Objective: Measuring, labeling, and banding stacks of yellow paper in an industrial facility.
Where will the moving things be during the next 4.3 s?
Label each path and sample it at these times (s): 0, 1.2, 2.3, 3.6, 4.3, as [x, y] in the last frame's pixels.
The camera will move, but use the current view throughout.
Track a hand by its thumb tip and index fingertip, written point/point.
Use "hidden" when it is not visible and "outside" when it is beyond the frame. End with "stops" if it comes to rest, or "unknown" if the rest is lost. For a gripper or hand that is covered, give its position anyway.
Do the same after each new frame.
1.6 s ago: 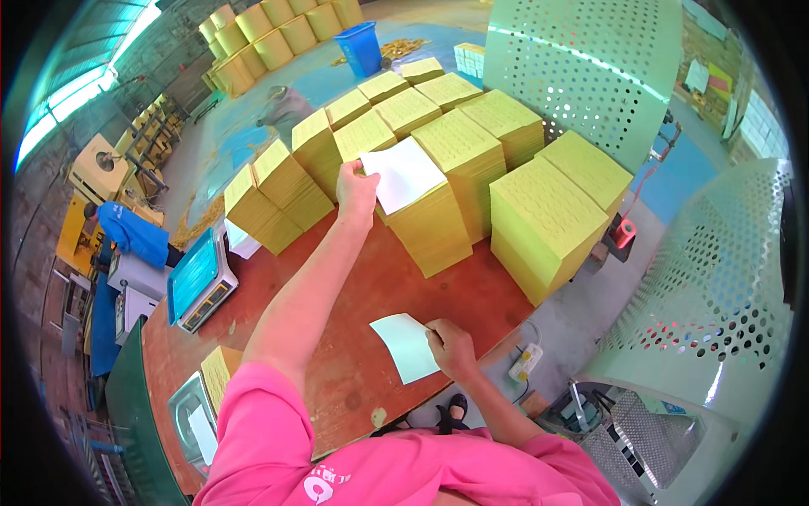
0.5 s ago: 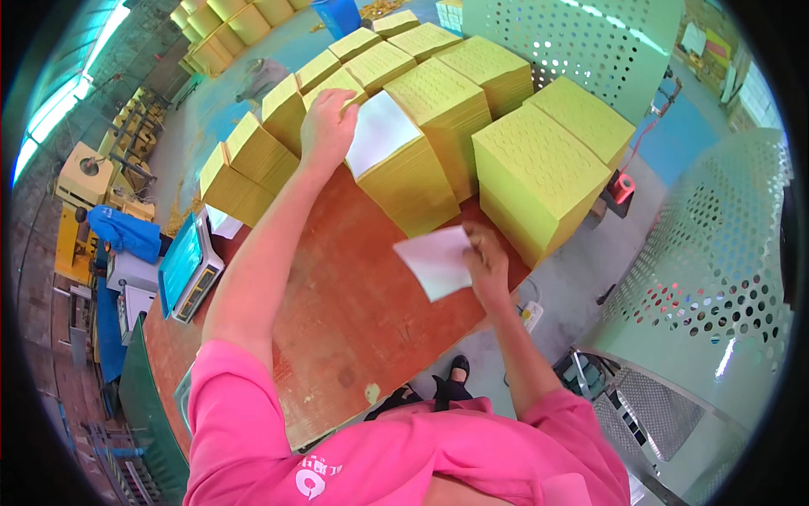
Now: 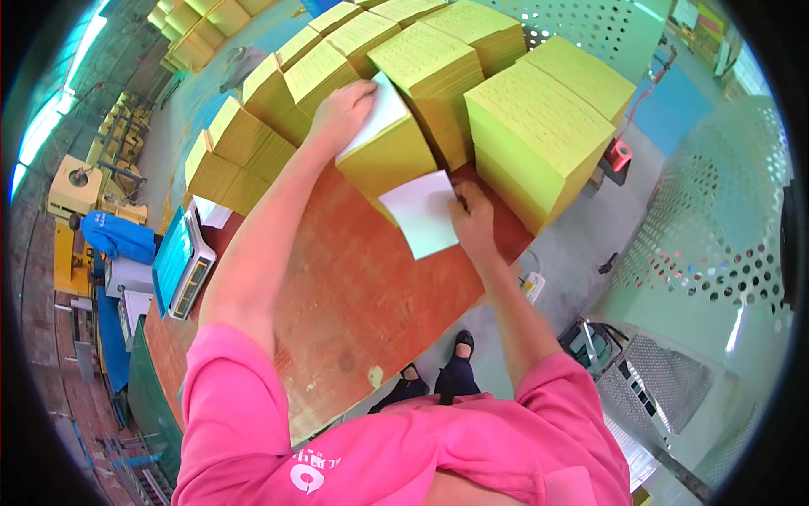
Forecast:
yellow paper stack: [386, 154] [492, 405] [582, 443] [589, 451] [620, 432]
white paper sheet: [378, 111] [451, 402] hidden hidden hidden
white paper sheet: [422, 214] [531, 461] [610, 472] hidden hidden
left hand: [371, 99]/[375, 88] [467, 410]/[477, 367] [582, 433]/[588, 423] [594, 432]/[592, 426] [596, 441]/[605, 431]
right hand: [456, 207]/[456, 202] [546, 468]/[551, 451] [612, 470]/[623, 457] [625, 477]/[622, 467] [651, 462]/[656, 456]

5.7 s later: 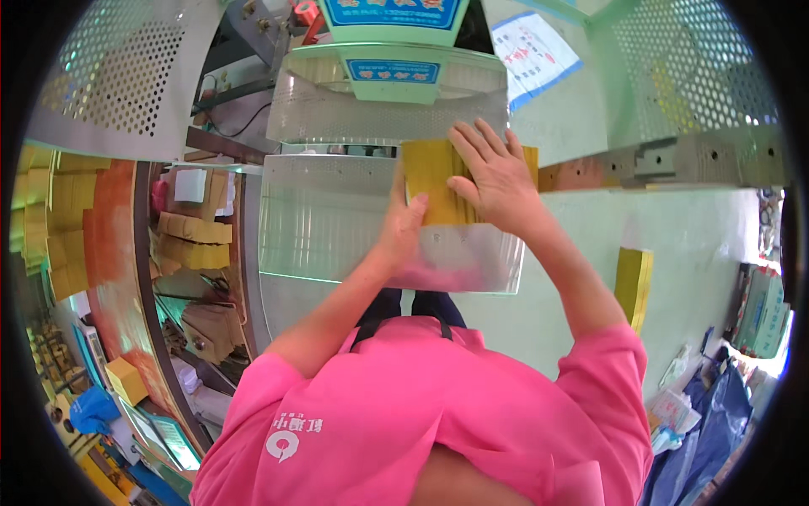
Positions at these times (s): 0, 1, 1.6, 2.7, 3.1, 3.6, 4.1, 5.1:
yellow paper stack: [449, 181] [455, 178] [407, 241] [422, 212] [431, 157] [427, 150] [426, 151] [439, 147]
left hand: [418, 196]/[405, 164] [379, 191]/[388, 176] [325, 216]/[346, 224] [345, 200]/[368, 188] [377, 142]/[381, 129] [380, 149]/[376, 122] [379, 152]/[378, 130] [388, 133]/[397, 132]
right hand: [454, 181]/[456, 132] [496, 226]/[502, 205] [480, 237]/[478, 227] [494, 211]/[486, 189] [504, 159]/[492, 146] [497, 157]/[485, 136] [492, 159]/[481, 137] [492, 161]/[479, 147]

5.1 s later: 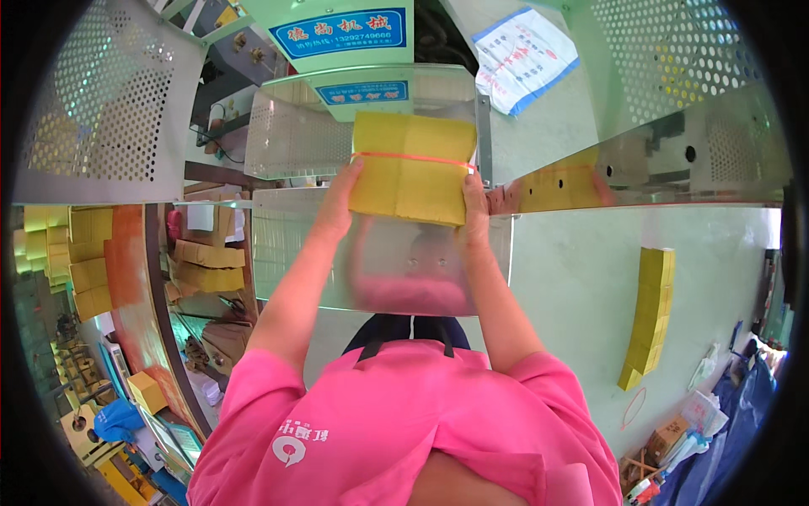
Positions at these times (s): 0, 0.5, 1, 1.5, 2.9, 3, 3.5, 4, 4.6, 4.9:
yellow paper stack: [412, 168] [362, 223] [362, 242] [371, 239] [604, 405] [616, 407] [639, 424] [636, 399] [630, 378] [630, 381]
left hand: [354, 161]/[370, 156] [311, 235]/[320, 221] [295, 243]/[298, 241] [292, 225]/[306, 226] [639, 395]/[631, 396] [649, 399]/[641, 399] [666, 410]/[656, 412] [652, 396]/[648, 390] [639, 381]/[643, 371] [639, 384]/[641, 373]
right hand: [469, 177]/[460, 162] [419, 231]/[425, 212] [422, 233]/[421, 229] [438, 225]/[436, 229] [605, 432]/[607, 421] [614, 433]/[616, 423] [638, 445]/[637, 436] [637, 416]/[635, 410] [631, 393]/[628, 388] [629, 397]/[624, 397]

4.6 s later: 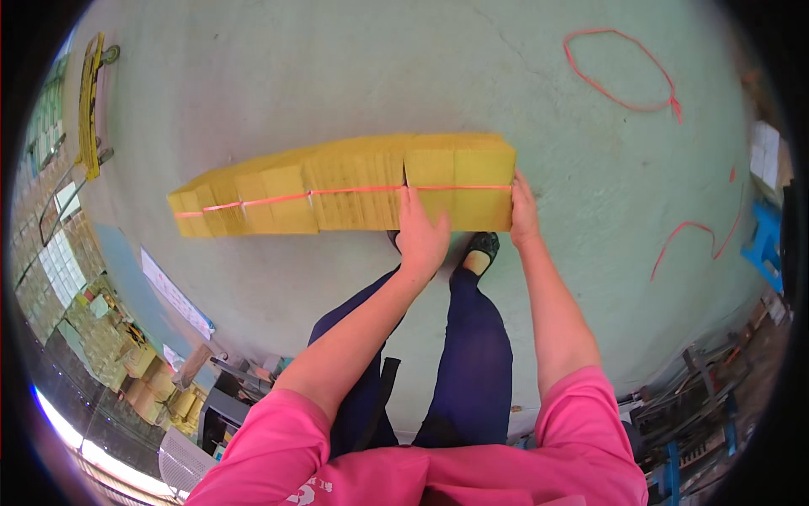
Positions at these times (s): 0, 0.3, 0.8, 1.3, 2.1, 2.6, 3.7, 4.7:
yellow paper stack: [460, 185] [476, 177] [476, 177] hidden hidden hidden hidden hidden
left hand: [442, 211]/[416, 184] [448, 215]/[425, 185] [363, 428]/[365, 421] [521, 437]/[528, 434] [428, 478]/[431, 471] outside outside outside
right hand: [517, 178]/[509, 167] [516, 205]/[525, 195] [463, 418]/[460, 404] [383, 404]/[383, 390] [338, 439]/[341, 436] [350, 472]/[353, 468] outside outside

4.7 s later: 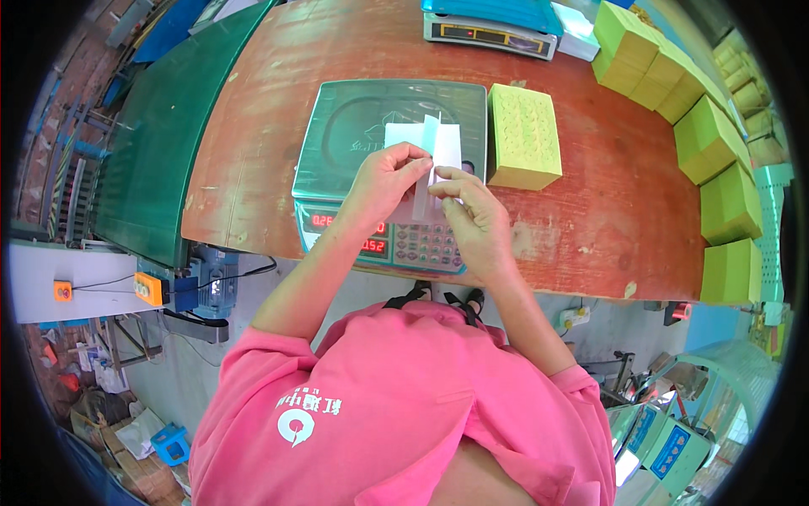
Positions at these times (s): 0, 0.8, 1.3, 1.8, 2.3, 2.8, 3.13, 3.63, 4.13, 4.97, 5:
white paper sheet: [426, 164] [424, 166] [427, 170] [417, 164] [576, 198] [735, 250] [759, 271] [749, 270] [750, 270] [740, 270] [739, 271]
white paper sheet: [446, 149] [446, 149] [446, 177] [449, 164] [592, 197] [643, 283] [645, 272] [651, 274] [650, 272] [704, 295] [704, 296]
left hand: [427, 162]/[432, 164] [430, 161]/[430, 167] [423, 167]/[426, 169] [412, 168]/[407, 148] [538, 199]/[549, 187] [727, 241]/[728, 240] [755, 253]/[753, 256] [745, 253]/[740, 254] [745, 253]/[742, 252] [752, 259]/[749, 236] [750, 261]/[747, 237]
right hand: [449, 203]/[440, 193] [451, 201]/[440, 194] [480, 180]/[479, 158] [446, 166]/[456, 169] [607, 219]/[611, 224] [657, 283]/[654, 285] [651, 279]/[650, 280] [656, 280]/[654, 280] [655, 278]/[653, 279] [704, 307]/[705, 303] [704, 306]/[705, 302]

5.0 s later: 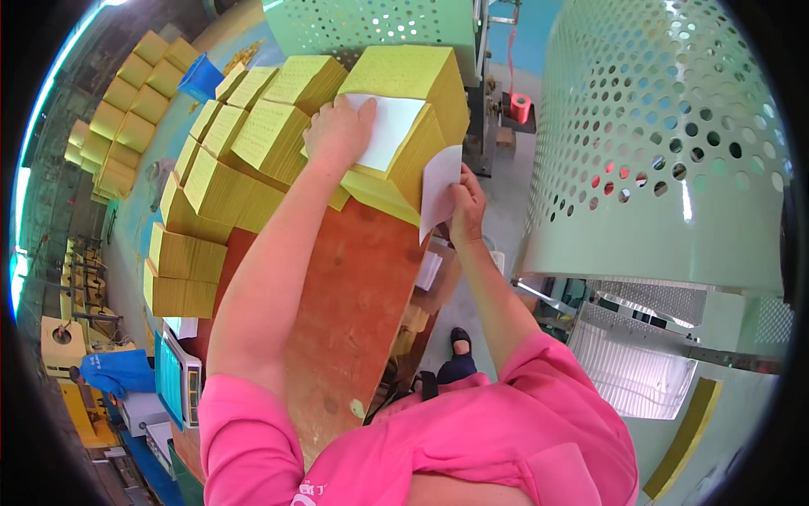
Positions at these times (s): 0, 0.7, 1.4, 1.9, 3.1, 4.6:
yellow paper stack: [389, 164] [365, 343] [494, 418] [632, 381] [629, 384] [636, 389]
white paper sheet: [386, 129] [343, 361] [445, 403] [586, 377] hidden hidden
white paper sheet: [439, 190] [415, 334] [548, 419] [670, 387] hidden hidden
left hand: [365, 103]/[337, 102] [334, 335]/[314, 280] [459, 395]/[439, 350] [605, 351]/[608, 338] [609, 370]/[606, 360] [613, 375]/[609, 362]
right hand: [455, 189]/[448, 187] [430, 330]/[420, 324] [571, 423]/[566, 415] [670, 393]/[666, 384] [653, 390]/[658, 375] [667, 392]/[660, 381]

